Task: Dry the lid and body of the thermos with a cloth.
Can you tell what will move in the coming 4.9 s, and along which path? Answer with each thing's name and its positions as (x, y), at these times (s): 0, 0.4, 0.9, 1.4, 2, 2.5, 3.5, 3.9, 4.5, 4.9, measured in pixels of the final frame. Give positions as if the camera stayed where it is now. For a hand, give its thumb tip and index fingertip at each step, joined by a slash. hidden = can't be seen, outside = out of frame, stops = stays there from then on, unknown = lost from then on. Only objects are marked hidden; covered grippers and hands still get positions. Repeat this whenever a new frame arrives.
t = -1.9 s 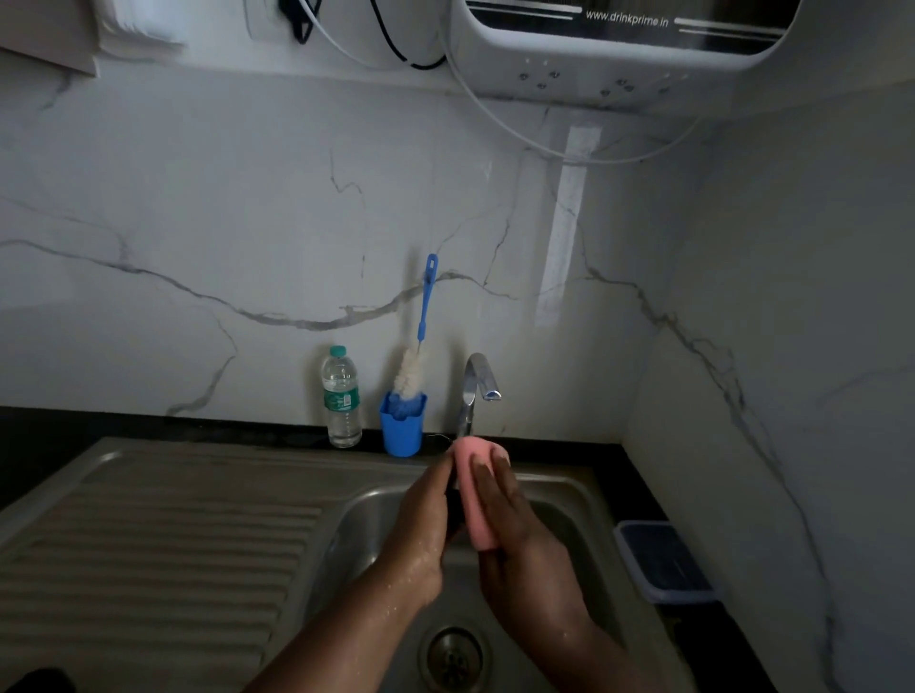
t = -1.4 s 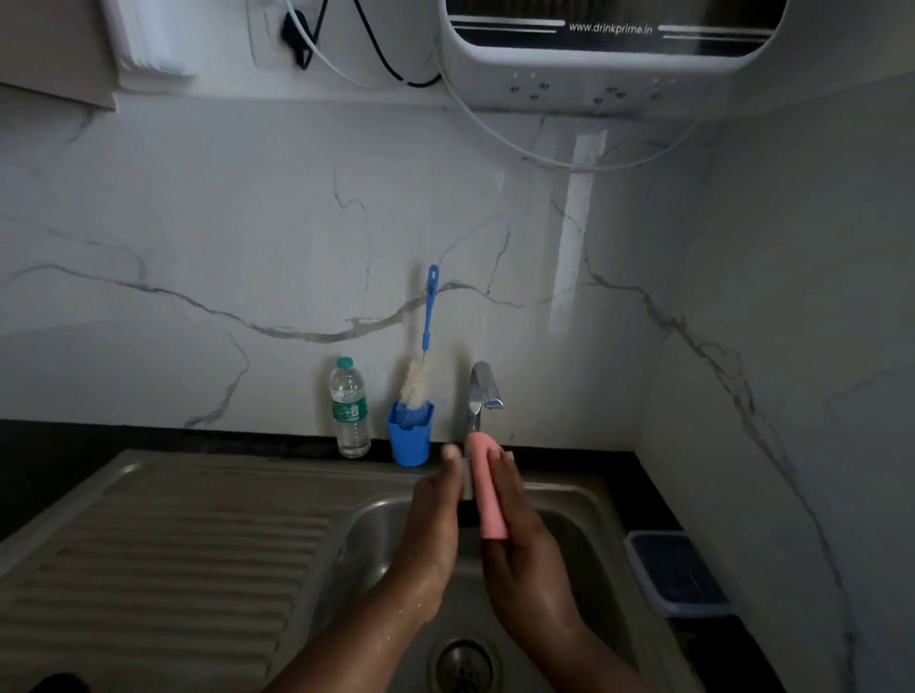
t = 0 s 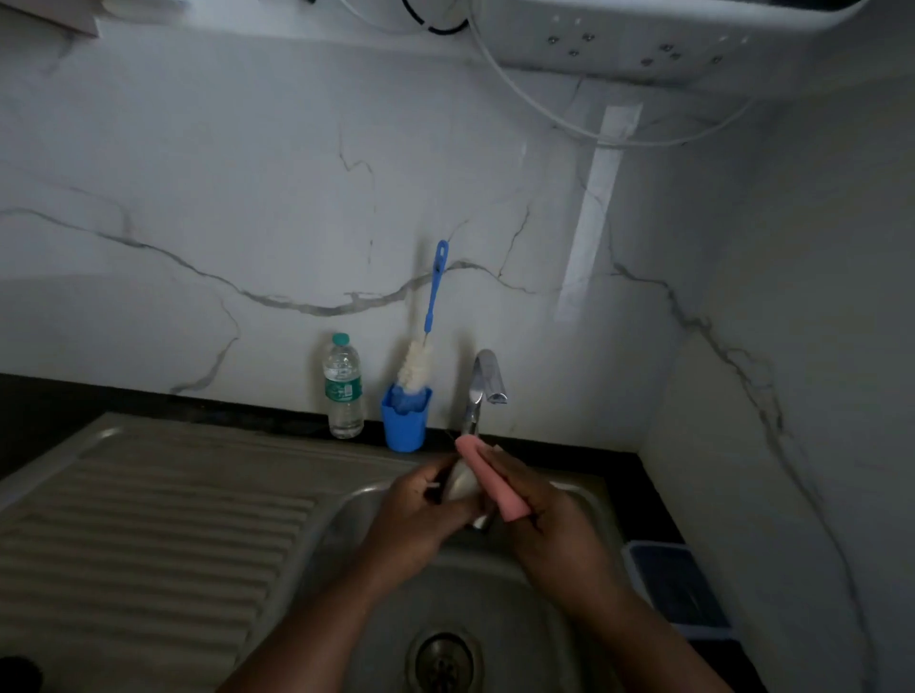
pink cloth: (492, 477) (498, 499) (423, 543) (415, 525) (453, 505) (467, 523) (470, 523) (449, 518) (469, 501) (441, 554)
steel thermos cup lid: (462, 486) (438, 493) (418, 497) (412, 467) (434, 477) (446, 495) (434, 508) (439, 487) (375, 471) (362, 536)
left hand: (493, 502)/(481, 465) (426, 456)/(449, 481) (425, 490)/(431, 502) (438, 454)/(451, 470) (454, 456)/(452, 461) (453, 487)/(450, 493) (453, 497)/(452, 506) (439, 465)/(454, 500) (385, 468)/(382, 466) (376, 572)/(364, 503)
right hand: (499, 496)/(472, 440) (493, 508)/(492, 461) (451, 632)/(429, 539) (391, 544)/(379, 500) (442, 523)/(415, 500) (456, 539)/(425, 515) (452, 555)/(420, 540) (440, 540)/(415, 508) (469, 517)/(449, 499) (449, 577)/(424, 507)

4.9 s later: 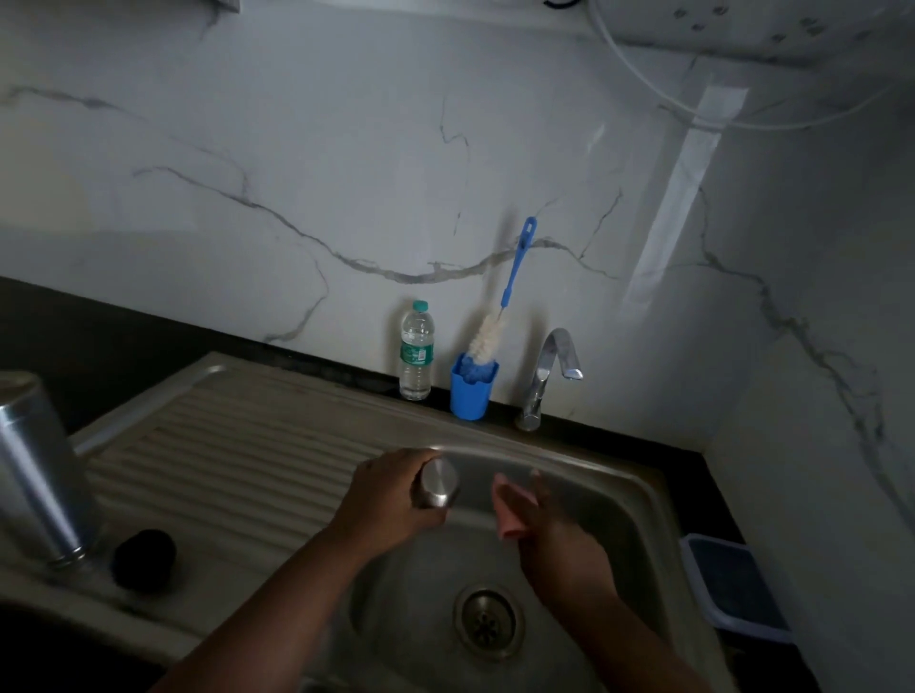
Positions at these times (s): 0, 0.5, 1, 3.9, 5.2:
pink cloth: (510, 507) (470, 575) (391, 569) (645, 454) (646, 477)
steel thermos cup lid: (436, 481) (338, 553) (239, 597) hidden (239, 599)
black thermos stopper: (144, 560) (144, 560) (144, 560) (615, 432) (622, 462)
left hand: (448, 514)/(439, 454) (377, 586)/(337, 524) (267, 614)/(229, 570) (599, 387)/(631, 412) (602, 424)/(618, 442)
right hand: (516, 529)/(499, 463) (468, 570)/(470, 592) (391, 542)/(382, 561) (651, 482)/(651, 423) (624, 494)/(653, 445)

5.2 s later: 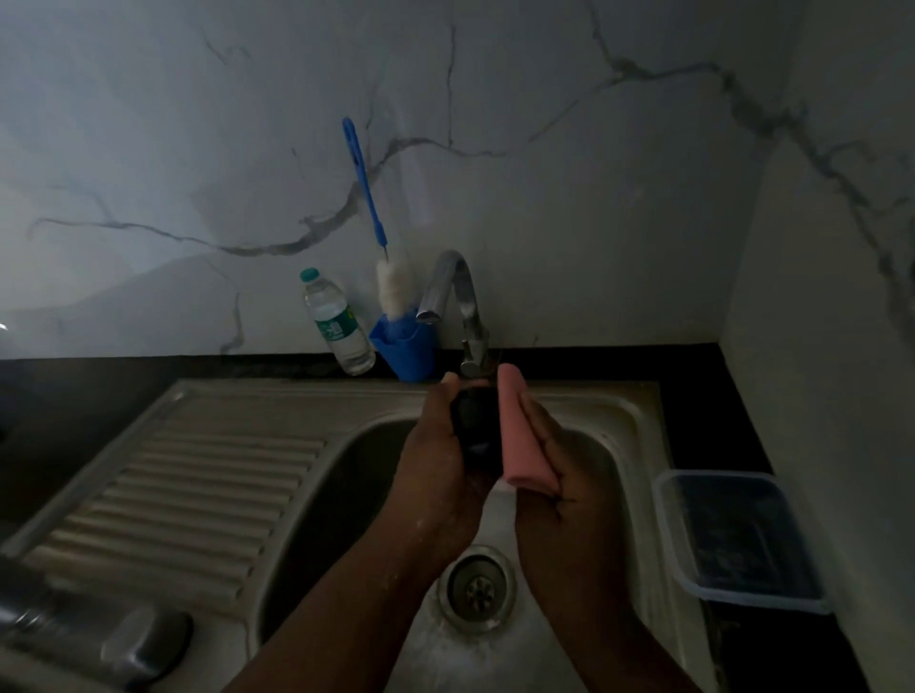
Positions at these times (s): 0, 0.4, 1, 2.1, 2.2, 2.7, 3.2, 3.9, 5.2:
pink cloth: (520, 436) (479, 470) (416, 508) (238, 459) (252, 487) (238, 474) (204, 499) (74, 582) (107, 524)
black thermos stopper: (478, 426) (444, 465) (366, 512) (244, 462) (233, 473) (267, 450) (179, 486) (47, 628) outside
steel thermos body: (21, 597) (21, 597) (21, 597) (21, 597) (21, 597) (21, 597) (21, 597) (21, 597) (229, 381)
left hand: (459, 376)/(497, 391) (431, 399)/(459, 419) (333, 411)/(419, 437) (255, 365)/(306, 425) (249, 363)/(284, 443) (268, 367)/(336, 398) (230, 466)/(229, 446) (97, 627)/(76, 602) (60, 368)/(161, 358)
right hand: (496, 464)/(520, 390) (474, 496)/(482, 417) (423, 534)/(398, 452) (285, 533)/(200, 409) (296, 552)/(215, 439) (284, 518)/(190, 439) (252, 508)/(168, 446) (101, 579)/(62, 542) (154, 560)/(69, 480)

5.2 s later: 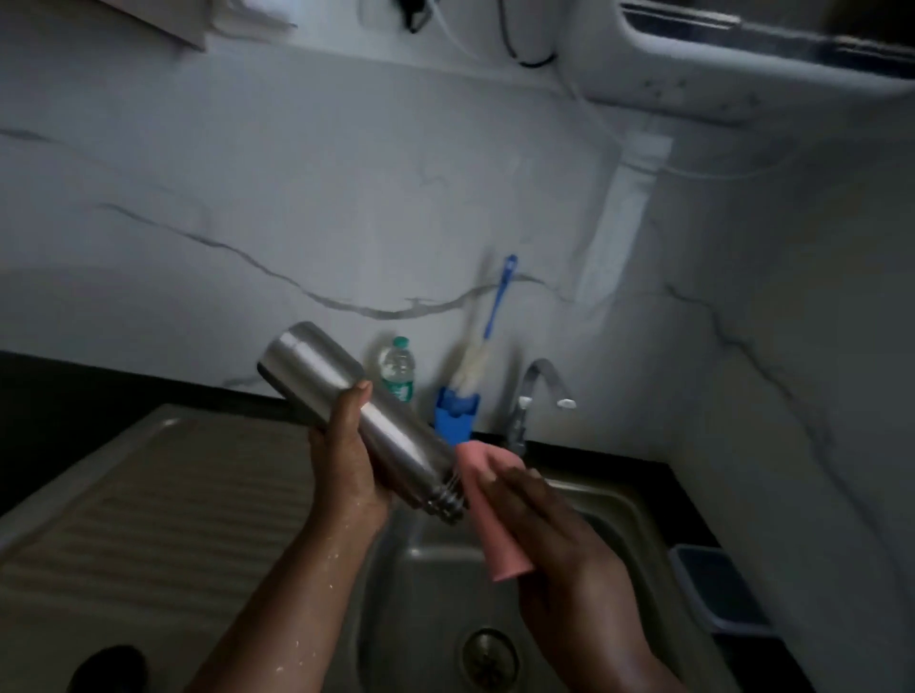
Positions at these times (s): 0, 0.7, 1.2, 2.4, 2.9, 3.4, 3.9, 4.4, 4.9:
pink cloth: (492, 507) (701, 518) (680, 538) (660, 530) (668, 528) (633, 533) (524, 541) (513, 512) (575, 422)
steel thermos body: (365, 420) (587, 463) (563, 454) (532, 461) (528, 464) (524, 467) (505, 496) (485, 527) (527, 519)
left hand: (371, 382)/(367, 389) (570, 410)/(576, 425) (567, 420)/(571, 433) (518, 406)/(536, 423) unknown
right hand: (518, 539)/(480, 469) (700, 551)/(701, 479) (692, 567)/(680, 500) (665, 549)/(648, 487) (663, 563)/(664, 493) (606, 541)/(588, 517) (547, 565)/(504, 526) (520, 547)/(481, 496) (586, 460)/(560, 399)

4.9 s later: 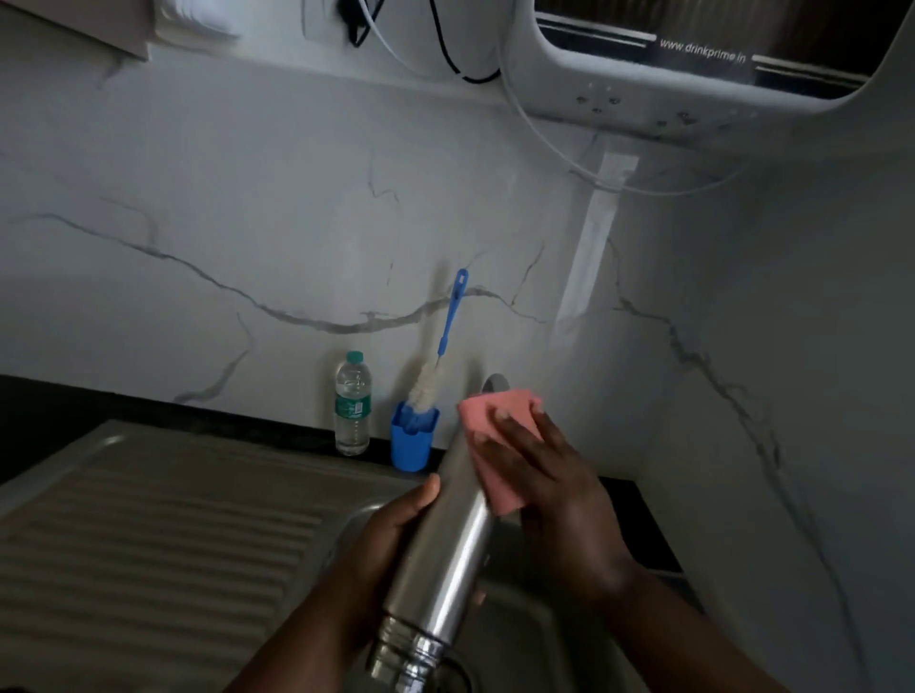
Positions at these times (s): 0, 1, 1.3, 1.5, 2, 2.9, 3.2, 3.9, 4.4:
pink cloth: (500, 446) (496, 463) (472, 553) (463, 583) (494, 439) (450, 535) (490, 443) (502, 443) (484, 546)
steel thermos body: (448, 550) (466, 547) (451, 513) (450, 500) (465, 508) (427, 477) (477, 502) (482, 495) (451, 471)
left hand: (457, 494)/(492, 540) (477, 479)/(484, 510) (464, 464)/(507, 500) (432, 447)/(488, 476) (474, 457)/(501, 476) (420, 413)/(469, 458) (471, 441)/(506, 469) (485, 435)/(517, 464) (433, 416)/(482, 446)
right hand: (512, 486)/(484, 422) (496, 523)/(477, 447) (465, 592)/(451, 524) (465, 640)/(439, 580) (487, 484)/(480, 417) (474, 571)/(428, 524) (495, 492)/(472, 422) (503, 482)/(494, 414) (471, 615)/(444, 568)

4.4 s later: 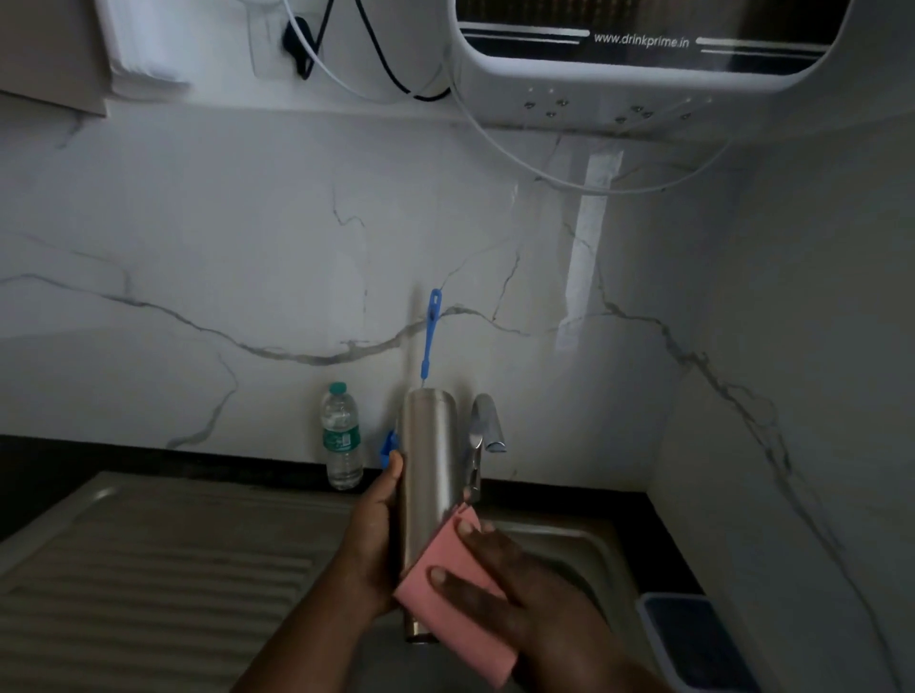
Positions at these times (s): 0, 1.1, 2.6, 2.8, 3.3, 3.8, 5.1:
pink cloth: (457, 593) (455, 506) (507, 456) (450, 517) (477, 535) (484, 550) (536, 640)
steel thermos body: (427, 507) (445, 543) (434, 551) (425, 560) (435, 562) (428, 561) (468, 615)
left hand: (405, 449)/(460, 477) (416, 464)/(469, 489) (467, 588)/(429, 509) (470, 599)/(437, 510) (466, 614)/(438, 522) (449, 622)/(421, 528) (532, 634)/(477, 550)
right hand: (448, 673)/(410, 624) (460, 556)/(444, 472) (508, 472)/(492, 425) (466, 562)/(432, 481) (497, 586)/(458, 499) (506, 597)/(472, 500) (532, 690)/(529, 599)

